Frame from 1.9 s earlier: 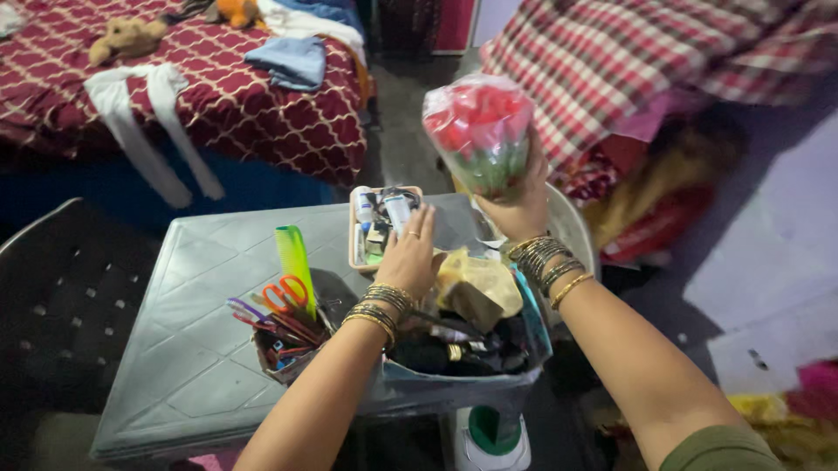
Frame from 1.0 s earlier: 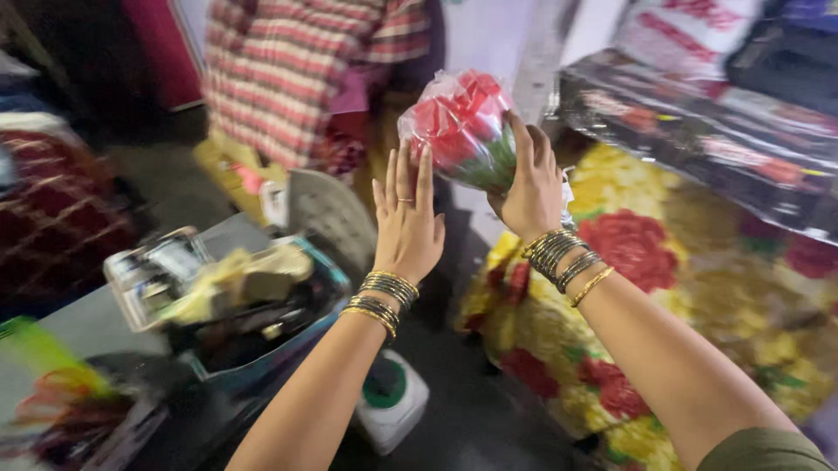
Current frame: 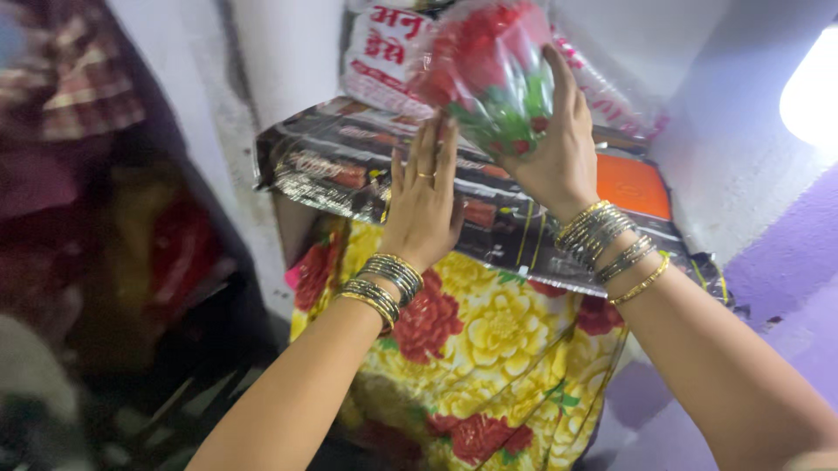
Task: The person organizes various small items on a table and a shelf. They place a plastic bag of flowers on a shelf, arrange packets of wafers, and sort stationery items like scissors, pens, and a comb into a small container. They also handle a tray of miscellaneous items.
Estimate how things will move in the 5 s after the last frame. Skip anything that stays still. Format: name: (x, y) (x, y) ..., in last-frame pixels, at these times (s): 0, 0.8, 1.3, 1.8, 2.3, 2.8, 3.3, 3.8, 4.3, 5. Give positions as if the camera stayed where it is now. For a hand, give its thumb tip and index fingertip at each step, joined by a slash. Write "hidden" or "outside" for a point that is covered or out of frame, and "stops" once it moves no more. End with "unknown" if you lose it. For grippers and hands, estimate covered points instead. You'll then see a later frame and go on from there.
plastic-wrapped red flower bouquet: (491, 72) (569, 28) (579, 14) (595, 3) outside (609, 5) stops
left hand: (460, 201)/(448, 121) (503, 65)/(533, 9) (511, 63)/(520, 4) (518, 68)/(531, 18) (518, 66)/(533, 27) (504, 71)/(520, 25) (465, 108)/(472, 55) (418, 146)/(405, 85) (208, 228)/(153, 168) outside
right hand: (492, 146)/(555, 47) (567, 73)/outside (590, 37)/outside (595, 23)/outside (583, 38)/outside (540, 66)/(569, 0) (484, 112)/(500, 49) (441, 147)/(450, 78) (223, 231)/(215, 153) outside

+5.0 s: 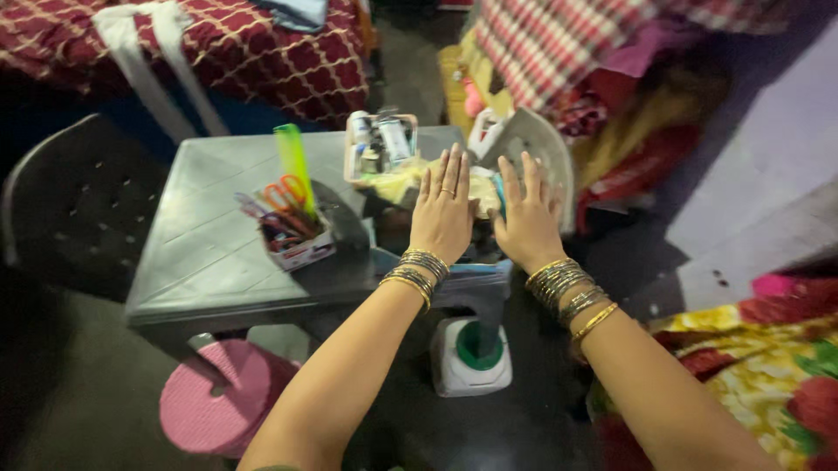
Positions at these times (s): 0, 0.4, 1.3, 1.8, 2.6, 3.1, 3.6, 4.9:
black wallet: (338, 212) (338, 212) (328, 166) (324, 124) (588, 103) outside outside outside
left hand: (474, 201)/(462, 154) (359, 204)/(334, 165) (310, 202)/(294, 169) (338, 188)/(326, 154) (541, 177)/(575, 133) (810, 247)/outside outside outside
right hand: (492, 215)/(504, 159) (368, 209)/(360, 168) (341, 209)/(342, 179) (357, 178)/(353, 152) (591, 162)/(619, 135) outside outside outside

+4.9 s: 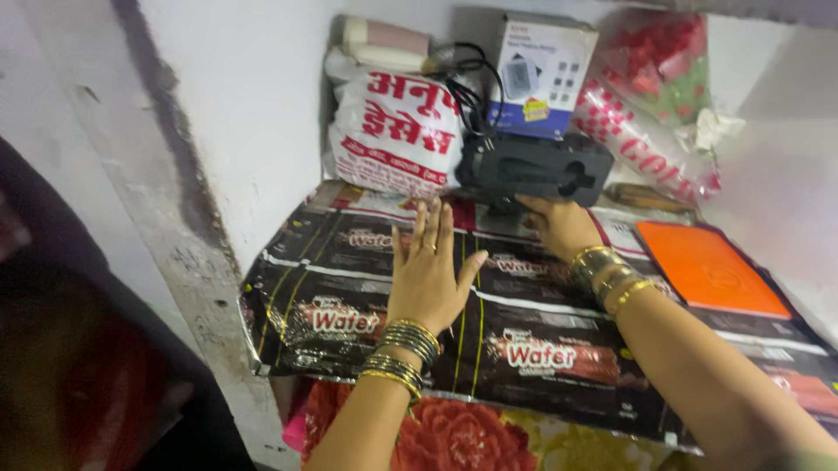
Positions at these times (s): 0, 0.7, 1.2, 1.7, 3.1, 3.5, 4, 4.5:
black wallet: (504, 203) (497, 215) (494, 207) (428, 30) (417, 39) (432, 46) (432, 46) hidden
left hand: (483, 253)/(441, 202) (480, 261)/(442, 220) (474, 260)/(435, 222) (425, 157)/(392, 130) (391, 143)/(375, 77) (380, 178)/(376, 112) (365, 233)/(374, 164) (242, 386)/(200, 306)
right hand: (529, 216)/(518, 193) (536, 242)/(530, 210) (546, 212)/(544, 196) (491, 47)/(497, 34) (459, 79)/(441, 36) (433, 135)/(432, 88) (419, 217)/(423, 157) (297, 358)/(288, 282)

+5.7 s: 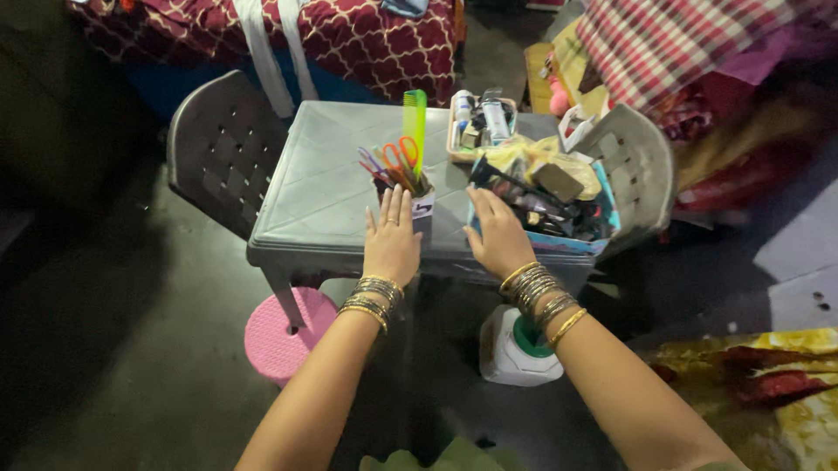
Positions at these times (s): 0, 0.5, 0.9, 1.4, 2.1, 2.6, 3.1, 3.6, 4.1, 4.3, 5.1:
small cardboard holder box: (414, 209) (414, 209) (404, 207) (376, 185) (330, 129) (330, 129) (330, 129) (337, 125) (335, 137) (334, 137) (323, 136)
bunch of green comb, orange scissors and toothbrushes: (403, 154) (403, 154) (403, 154) (378, 132) (349, 95) (383, 45) (404, 134) (325, 49) stops
small brown comb: hidden hidden hidden hidden hidden hidden (359, 153) (359, 153) (355, 107) (382, 108) (362, 98)
left hand: (419, 236)/(404, 192) (358, 206)/(346, 182) (375, 186)/(357, 173) (354, 150)/(351, 130) (346, 118)/(341, 120) (394, 88)/(392, 88) (414, 179)/(409, 179) (356, 130)/(362, 125) (338, 147)/(334, 141) (336, 148)/(330, 140) (316, 152)/(319, 145)
right hand: (467, 229)/(471, 188) (410, 192)/(428, 151) (405, 176)/(413, 165) (383, 158)/(395, 154) (358, 148)/(364, 135) (408, 110)/(411, 96) (419, 183)/(433, 176) (371, 139)/(380, 141) (363, 115)/(372, 116) (393, 115)/(403, 111) (324, 181)/(326, 161)

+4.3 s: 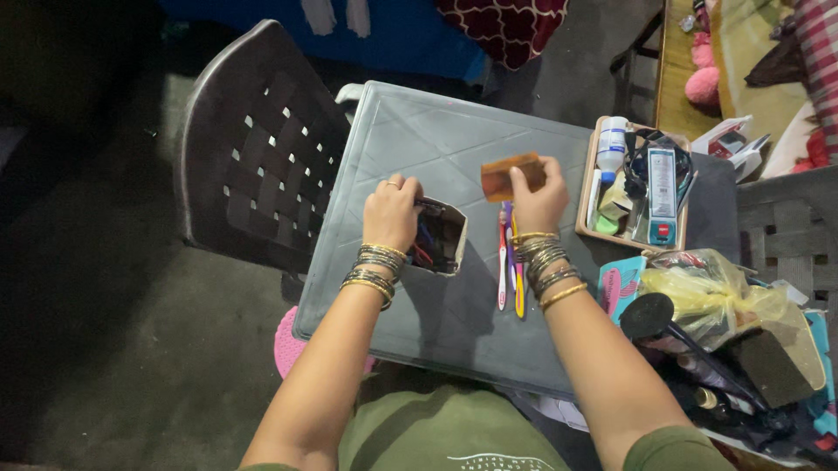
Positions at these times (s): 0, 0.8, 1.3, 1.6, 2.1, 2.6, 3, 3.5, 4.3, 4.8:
small cardboard holder box: (436, 237) (417, 222) (423, 221) (424, 222) (422, 221) (411, 221) (418, 217) (407, 214) stops
handful of small blue, red and black items: (427, 245) (414, 223) (407, 211) (409, 209) (407, 208) (472, 193) (482, 236) (463, 241) stops
left hand: (421, 206)/(416, 196) (391, 205)/(395, 193) (391, 205)/(396, 193) (388, 204)/(394, 191) (385, 204)/(392, 190) (371, 205)/(379, 189) (383, 205)/(385, 187) (382, 208)/(374, 187) (379, 215)/(387, 203) (372, 202)/(372, 188)
right hand: (515, 169)/(530, 163) (397, 250)/(402, 213) (403, 235)/(398, 220) (406, 246)/(401, 228) (415, 242)/(401, 227) (480, 197)/(473, 185) (480, 235)/(487, 218) (417, 222)/(417, 213) (439, 210)/(443, 197) (442, 188)/(434, 181)

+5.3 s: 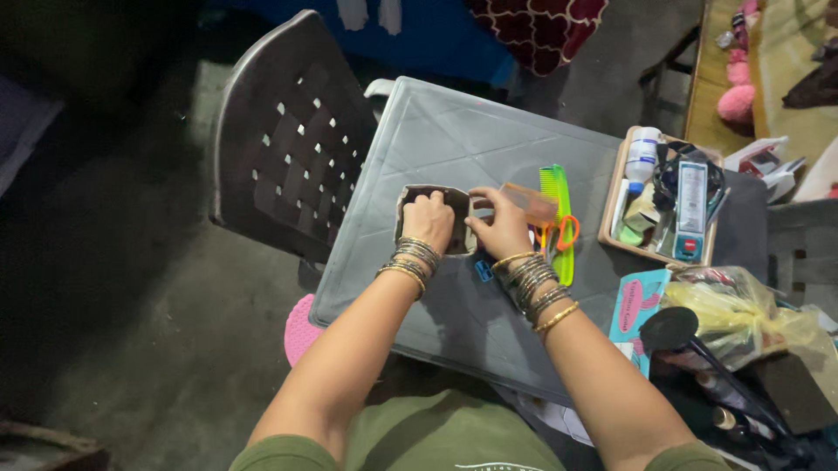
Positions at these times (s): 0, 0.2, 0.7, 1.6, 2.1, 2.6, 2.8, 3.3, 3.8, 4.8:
left hand: (441, 217)/(438, 218) (442, 215)/(437, 219) (445, 224)/(438, 220) (442, 222)/(435, 217) (429, 207)/(428, 210) (437, 210)/(435, 212) (450, 219)/(438, 211) (447, 249)/(441, 230) (424, 212)/(418, 204) (460, 214)/(453, 210)
right hand: (468, 220)/(473, 192) (468, 220)/(472, 195) (465, 221)/(469, 196) (466, 220)/(467, 194) (464, 220)/(466, 191) (462, 220)/(465, 190) (463, 220)/(465, 190) (465, 224)/(465, 196) (484, 225)/(479, 212) (503, 248)/(498, 232)

